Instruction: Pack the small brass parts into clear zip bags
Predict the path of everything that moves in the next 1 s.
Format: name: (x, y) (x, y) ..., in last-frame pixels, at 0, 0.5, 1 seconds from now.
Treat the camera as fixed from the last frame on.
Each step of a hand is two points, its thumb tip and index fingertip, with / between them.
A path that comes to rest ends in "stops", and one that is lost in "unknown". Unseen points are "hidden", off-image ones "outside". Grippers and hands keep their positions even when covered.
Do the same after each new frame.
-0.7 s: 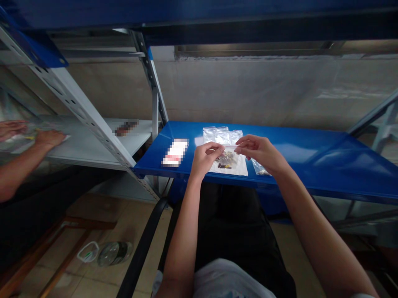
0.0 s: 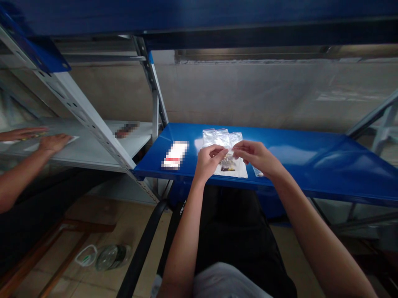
left hand: (230, 150)/(227, 152) (232, 152)/(230, 153) (236, 155)/(232, 145)
right hand: (232, 152)/(233, 154) (232, 153)/(232, 156) (240, 146)/(240, 151)

